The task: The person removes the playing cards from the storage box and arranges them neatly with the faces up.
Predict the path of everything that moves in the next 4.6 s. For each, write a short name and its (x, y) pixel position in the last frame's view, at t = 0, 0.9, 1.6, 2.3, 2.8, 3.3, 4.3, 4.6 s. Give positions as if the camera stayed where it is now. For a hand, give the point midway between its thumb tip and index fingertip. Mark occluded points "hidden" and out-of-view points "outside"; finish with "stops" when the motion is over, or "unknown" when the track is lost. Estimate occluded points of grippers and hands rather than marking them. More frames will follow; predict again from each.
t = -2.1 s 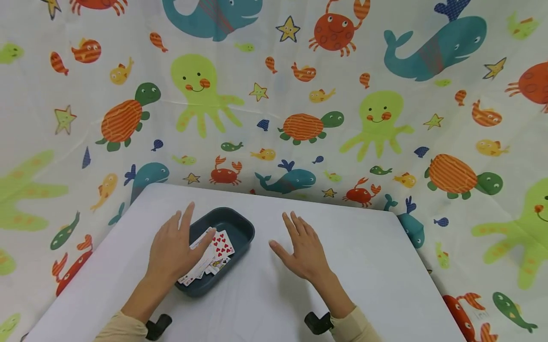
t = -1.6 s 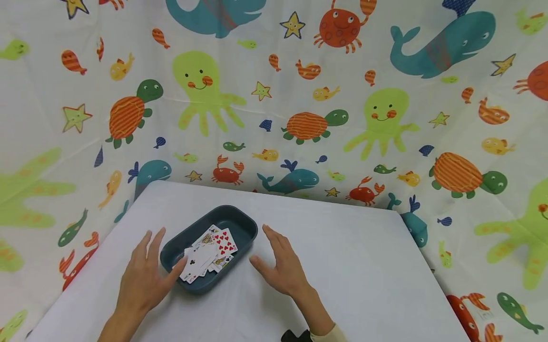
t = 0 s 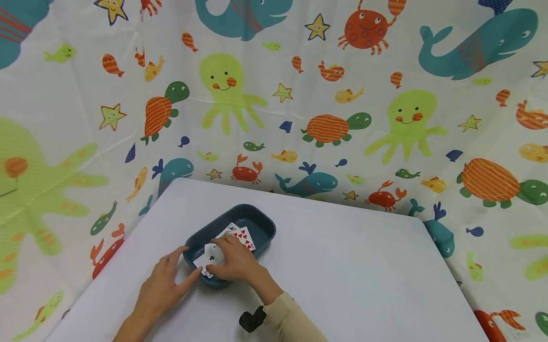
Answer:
ace of clubs playing card: (211, 256) (210, 259) (211, 256) (218, 247) (242, 245) (279, 248) (295, 265) (298, 264)
left hand: (188, 261) (193, 265) (195, 263) (194, 262) (194, 263) (195, 263) (197, 272) (196, 271)
right hand: (203, 255) (203, 260) (203, 259) (211, 250) (235, 246) (273, 250) (289, 266) (292, 265)

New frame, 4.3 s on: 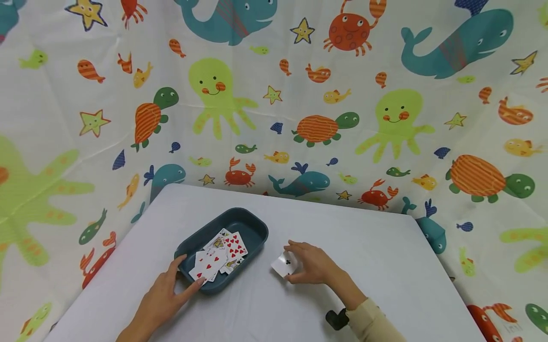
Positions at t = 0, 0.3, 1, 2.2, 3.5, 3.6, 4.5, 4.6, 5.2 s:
ace of clubs playing card: (285, 263) (289, 262) (290, 251) (290, 242) stops
right hand: (280, 264) (283, 264) (283, 254) (281, 246) (271, 222) (268, 220) (215, 242) (209, 247) (198, 262)

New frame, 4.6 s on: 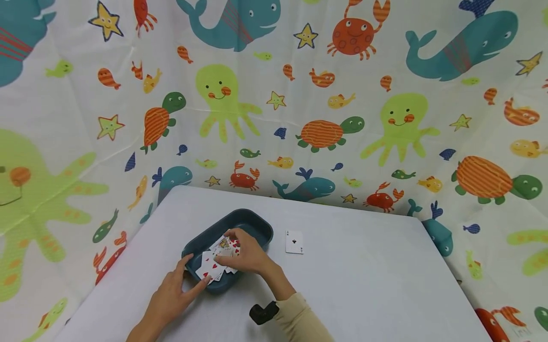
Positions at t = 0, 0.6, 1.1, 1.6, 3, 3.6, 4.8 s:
three of hearts playing card: (213, 266) (213, 266) (210, 267) (210, 265) (221, 246) (231, 242) (278, 252)
right hand: (215, 247) (203, 262) (203, 265) (204, 266) (213, 247) (225, 242) (271, 253)

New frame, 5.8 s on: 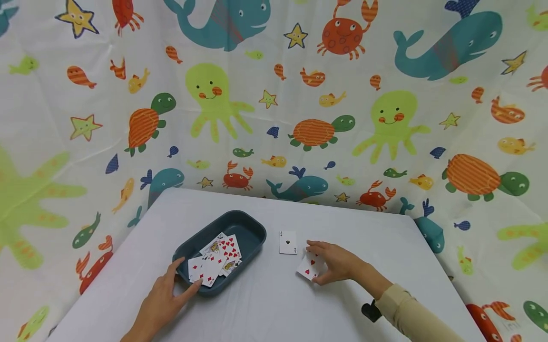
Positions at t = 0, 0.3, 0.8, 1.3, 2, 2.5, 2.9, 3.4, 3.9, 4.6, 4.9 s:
three of hearts playing card: (310, 265) (311, 262) (313, 254) (312, 245) stops
right hand: (304, 267) (304, 264) (305, 256) (302, 250) (303, 248) (300, 238) (290, 231) (276, 223) (261, 222) (227, 234) (212, 243)

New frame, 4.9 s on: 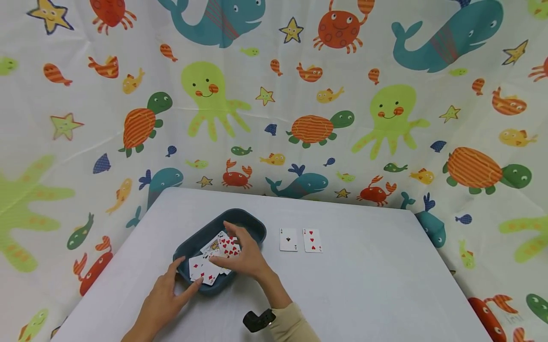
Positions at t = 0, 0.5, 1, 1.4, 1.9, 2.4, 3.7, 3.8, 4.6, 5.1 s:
red diamonds playing card: (211, 270) (211, 270) (211, 270) (211, 270) (208, 265) (208, 264) (211, 247) (214, 246) (244, 227) (272, 227)
right hand: (211, 241) (201, 257) (200, 265) (199, 267) (199, 268) (200, 269) (202, 245) (204, 243) (237, 225) (265, 226)

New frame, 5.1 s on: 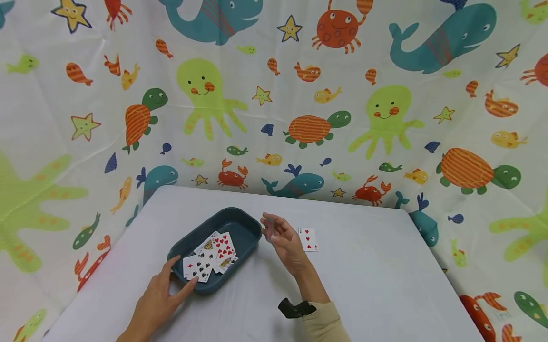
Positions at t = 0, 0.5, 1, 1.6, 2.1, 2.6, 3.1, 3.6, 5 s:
red diamonds playing card: (270, 226) (288, 235) (303, 241) (320, 254) (324, 258) (329, 252) (332, 246) (329, 240) (328, 239)
right hand: (263, 225) (283, 233) (300, 242) (314, 254) (316, 256) (321, 250) (321, 246) (317, 242) (323, 233)

